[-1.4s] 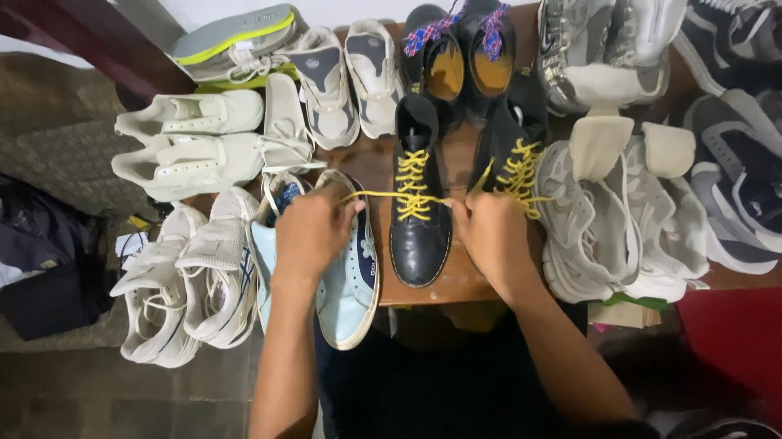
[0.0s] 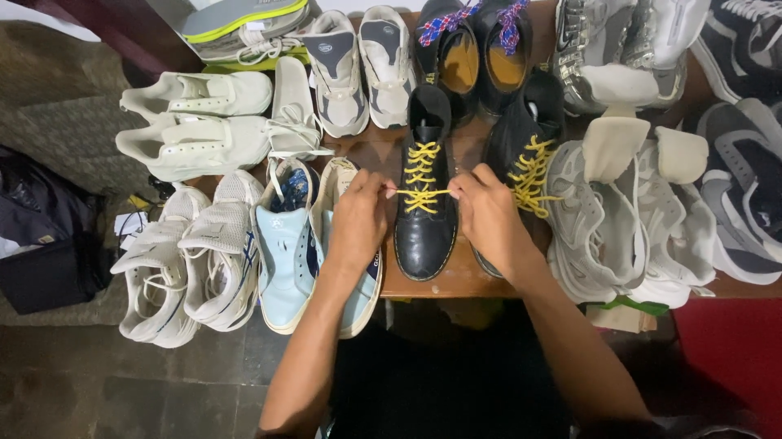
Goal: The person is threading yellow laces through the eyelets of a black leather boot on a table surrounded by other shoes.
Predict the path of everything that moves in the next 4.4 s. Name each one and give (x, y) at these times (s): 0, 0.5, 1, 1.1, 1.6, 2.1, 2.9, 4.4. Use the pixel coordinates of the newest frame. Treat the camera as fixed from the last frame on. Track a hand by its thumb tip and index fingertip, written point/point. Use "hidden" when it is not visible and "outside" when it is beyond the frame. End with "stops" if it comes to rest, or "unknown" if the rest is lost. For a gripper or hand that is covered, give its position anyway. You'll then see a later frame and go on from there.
left hand: (390, 191)/(393, 192) (393, 196)/(398, 200) (397, 186)/(416, 189) (406, 184)/(423, 180) (412, 181)/(417, 171) (409, 181)/(414, 172) (430, 193)/(442, 182) (408, 189)/(409, 195)
right hand: (459, 188)/(454, 197) (474, 181)/(473, 192) (454, 189)/(447, 200) (459, 179)/(447, 185) (437, 172)/(427, 164) (442, 185)/(434, 174) (434, 189)/(436, 179) (432, 177)/(441, 180)

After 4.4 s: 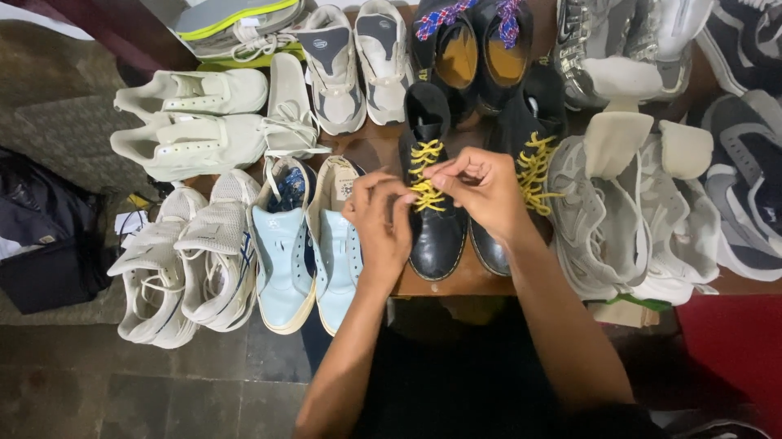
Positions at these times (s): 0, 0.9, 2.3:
left hand: (405, 190)/(407, 196) (399, 215)/(402, 207) (376, 255)/(358, 222)
right hand: (430, 177)/(439, 180) (486, 181)/(487, 148) (449, 147)/(438, 138)

